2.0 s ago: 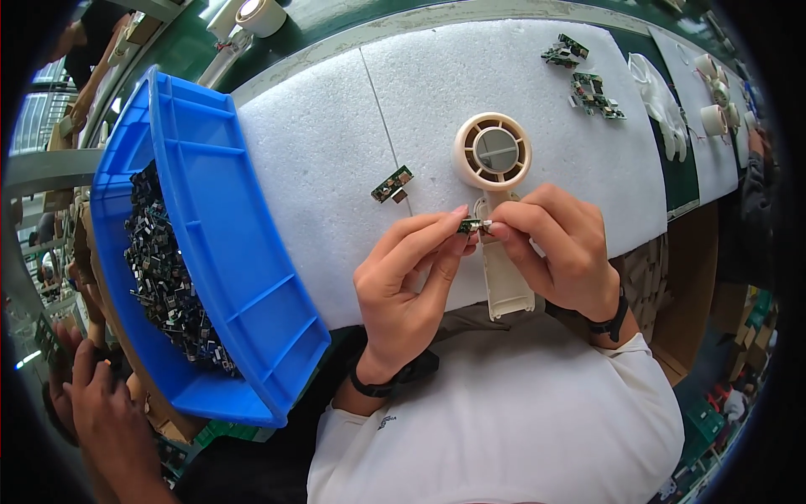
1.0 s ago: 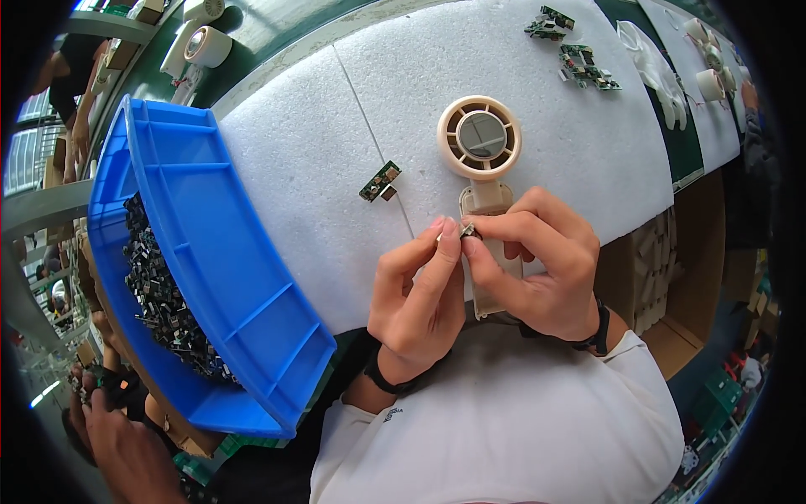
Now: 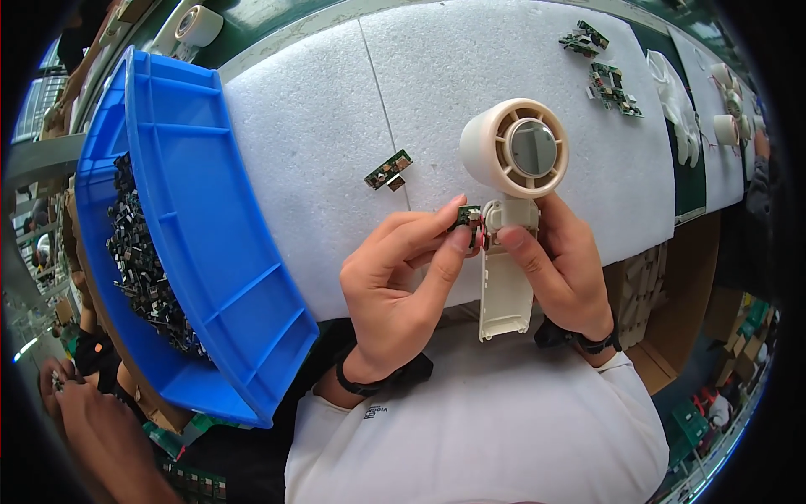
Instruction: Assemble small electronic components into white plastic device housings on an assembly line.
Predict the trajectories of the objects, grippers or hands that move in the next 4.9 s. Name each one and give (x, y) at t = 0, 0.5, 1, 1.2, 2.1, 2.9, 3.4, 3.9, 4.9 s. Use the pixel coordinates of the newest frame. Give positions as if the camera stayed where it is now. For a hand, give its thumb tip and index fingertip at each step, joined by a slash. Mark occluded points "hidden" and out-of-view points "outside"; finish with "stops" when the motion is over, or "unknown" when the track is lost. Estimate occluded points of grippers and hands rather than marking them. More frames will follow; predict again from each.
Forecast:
cream handheld fan housing: (514, 205) (513, 197) (521, 194) (495, 107) outside stops
small green circuit board: (469, 217) (473, 200) (489, 234) (447, 133) outside stops
cream handheld fan housing: hidden hidden hidden hidden outside (526, 81) (520, 200) (518, 210) (513, 205)
small green circuit board: (388, 170) (388, 170) (388, 170) (392, 172) (422, 177) (406, 210) (471, 289) (507, 323) (466, 227)
left hand: (457, 241)/(458, 199) (465, 234)/(470, 198) (419, 223)/(415, 185) (416, 198)/(415, 164) (413, 193)/(417, 173) (405, 220)/(401, 193) (449, 278)/(466, 258) (473, 318)/(504, 312) (445, 237)/(452, 203)
right hand: (502, 233)/(497, 190) (500, 230)/(498, 178) (548, 271)/(535, 224) (541, 206)/(512, 180) outside (592, 170)/(570, 164) (506, 256)/(500, 218) (512, 252)/(482, 226) (492, 233)/(489, 222)

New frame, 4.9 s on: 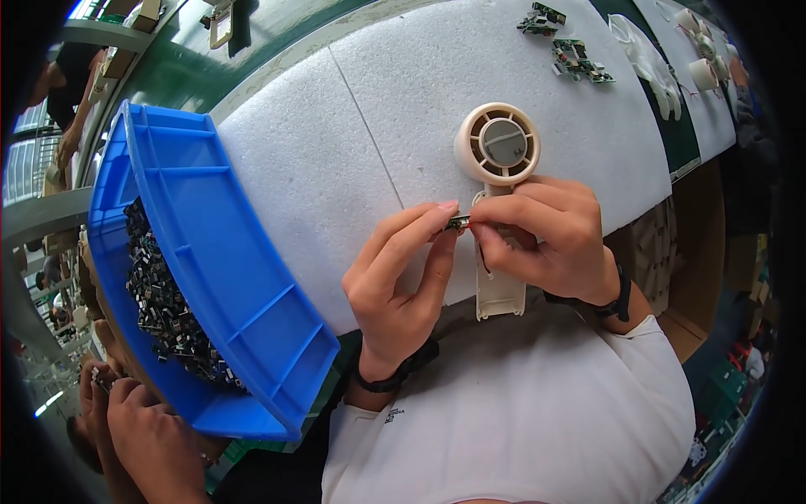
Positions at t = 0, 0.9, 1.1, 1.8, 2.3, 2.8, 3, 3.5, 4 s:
small green circuit board: (458, 222) (469, 236) (467, 227) (464, 217) (468, 219) (470, 228) (472, 230) (468, 226) (454, 229)
left hand: (444, 237)/(442, 202) (451, 248)/(462, 223) (454, 242)/(456, 210) (455, 238)/(453, 204) (456, 240)/(459, 207) (453, 243)/(462, 216) (452, 246)/(461, 224) (446, 251)/(454, 229) (441, 245)/(435, 222)
right hand: (488, 225)/(482, 215) (486, 239)/(484, 217) (495, 239)/(492, 218) (485, 253)/(484, 244) (494, 226)/(496, 218) (489, 229)/(484, 219) (485, 237)/(479, 223) (476, 239)/(470, 226) (467, 232)/(460, 194)

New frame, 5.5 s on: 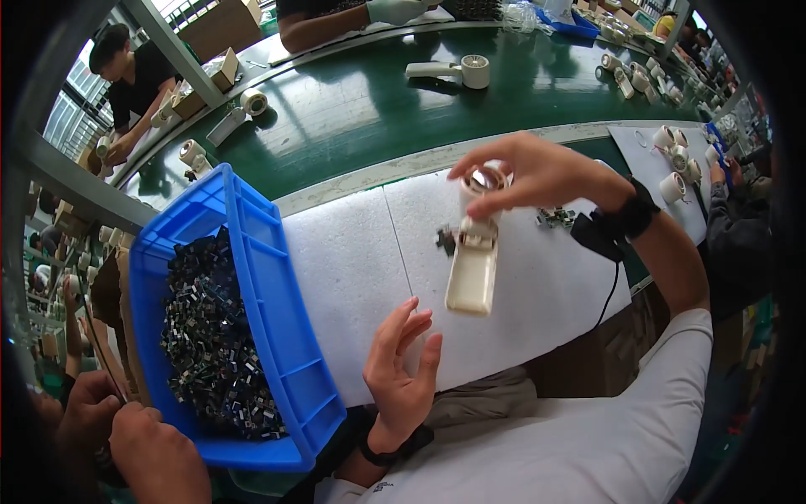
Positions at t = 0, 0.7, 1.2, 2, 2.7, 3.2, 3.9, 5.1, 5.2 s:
cream handheld fan housing: (477, 233) (346, 136) stops
small green circuit board: (446, 239) (389, 173) (347, 127) stops
cream handheld fan housing: (453, 72) (441, 70) (495, 30) (502, 302) (501, 303) (500, 302) (497, 305) (478, 302) (478, 302)
small green circuit board: hidden hidden (560, 209) (481, 355) (482, 366) (454, 318) (476, 319) (462, 317) (462, 318)
left hand: (439, 334)/(427, 308) (550, 276)/(550, 228) (546, 234)/(546, 213) (457, 365)/(463, 338) (469, 386)/(481, 367) (456, 351)/(451, 322) (458, 343)/(463, 316) (446, 340)/(445, 310) (447, 339)/(446, 310)
right hand: (480, 212)/(461, 176) (457, 89)/(454, 61) (523, 13)/outside (512, 291)/(501, 262) (491, 326)/(479, 311) (491, 330)/(483, 321) (484, 328)/(482, 320) (479, 346)/(470, 329) (478, 348)/(468, 334)

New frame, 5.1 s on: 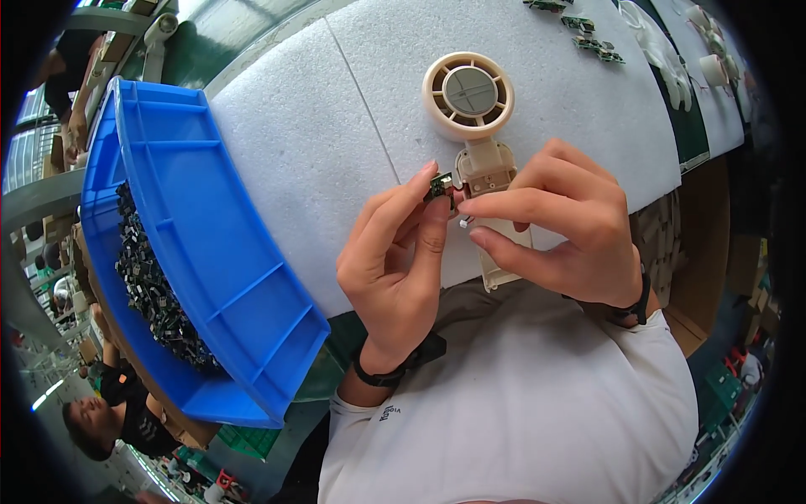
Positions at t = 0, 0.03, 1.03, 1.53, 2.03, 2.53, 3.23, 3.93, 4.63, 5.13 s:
cream handheld fan housing: (480, 154) (480, 154) (480, 154) (480, 154) (479, 159) (486, 160) outside outside stops
small green circuit board: (440, 186) (439, 187) (452, 190) (460, 194) (435, 189) (441, 190) outside outside stops
small green circuit board: hidden hidden hidden hidden hidden hidden hidden outside outside (471, 102)
left hand: (440, 214)/(430, 170) (441, 213)/(431, 170) (442, 213)/(439, 176) (446, 213)/(439, 180) (431, 206)/(418, 163) (434, 208)/(422, 168) (436, 205)/(420, 164) (530, 159)/(518, 102) (519, 8)/outside (451, 114)/(433, 98)
right hand: (489, 222)/(472, 198) (488, 225)/(470, 205) (478, 192)/(476, 183) (469, 208)/(469, 197) (477, 190)/(482, 142) (504, 229)/(496, 175) outside outside outside (614, 1)/(590, 20)

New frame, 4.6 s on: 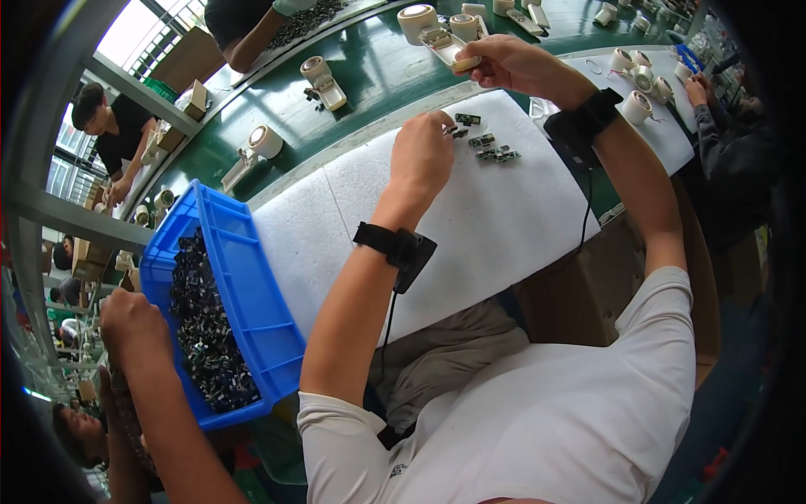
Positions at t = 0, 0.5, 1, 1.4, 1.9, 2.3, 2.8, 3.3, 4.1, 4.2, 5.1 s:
cream handheld fan housing: (433, 35) (442, 99) (437, 231) (433, 222) (434, 224) (446, 243) (442, 252) (432, 254) (447, 249) (449, 247) (443, 250)
small green circuit board: (450, 130) (396, 219) (360, 257) (350, 242) (443, 313) (464, 325) (448, 314) (395, 273) (411, 268) stops
small green circuit board: hidden (388, 224) (352, 262) (345, 256) (355, 264) stops
left hand: (449, 141)/(449, 124) (395, 227)/(387, 219) (361, 264)/(351, 254) (355, 252)/(346, 241) (448, 311)/(447, 291) (470, 330)/(473, 308) (436, 322)/(436, 299) (388, 280)/(377, 268) (411, 281)/(407, 261) (415, 279)/(411, 259) (413, 291)/(411, 267)
right hand: (455, 50)/(454, 69) (481, 121)/(480, 139) (475, 299)/(482, 294) (446, 266)/(437, 248) (443, 265)/(425, 260) (450, 281)/(440, 274) (428, 279)/(434, 271) (421, 285)/(414, 271) (437, 276)/(430, 266) stops

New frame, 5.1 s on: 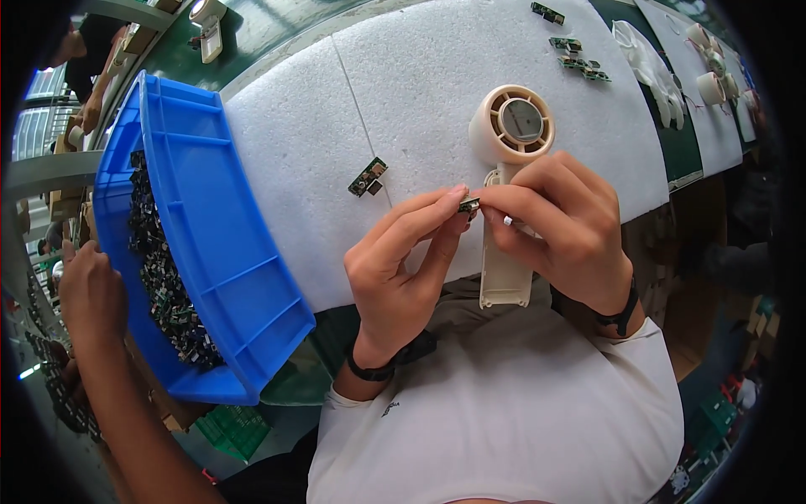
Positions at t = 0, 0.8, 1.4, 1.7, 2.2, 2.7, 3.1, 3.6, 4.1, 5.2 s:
cream handheld fan housing: (509, 176) (514, 181) (513, 174) (513, 174) (513, 174) (513, 174) (513, 174) (519, 177) (522, 171) outside
small green circuit board: (469, 205) (498, 202) (478, 195) (479, 197) (484, 196) (495, 205) (494, 202) (475, 188) (490, 182) hidden
left hand: (451, 223)/(457, 192) (474, 222)/(487, 190) (467, 222)/(464, 181) (468, 221)/(468, 182) (469, 215)/(474, 181) (471, 222)/(483, 193) (467, 225)/(485, 195) (467, 212)/(465, 175) (479, 209)/(482, 170) (393, 209)/(389, 180)
right hand: (500, 208)/(494, 196) (505, 217)/(497, 195) (509, 216)/(497, 195) (511, 215)/(500, 196) (511, 195)/(501, 184) (502, 214)/(498, 197) (498, 210)/(497, 197) (518, 189)/(515, 185) (517, 190)/(510, 161) outside

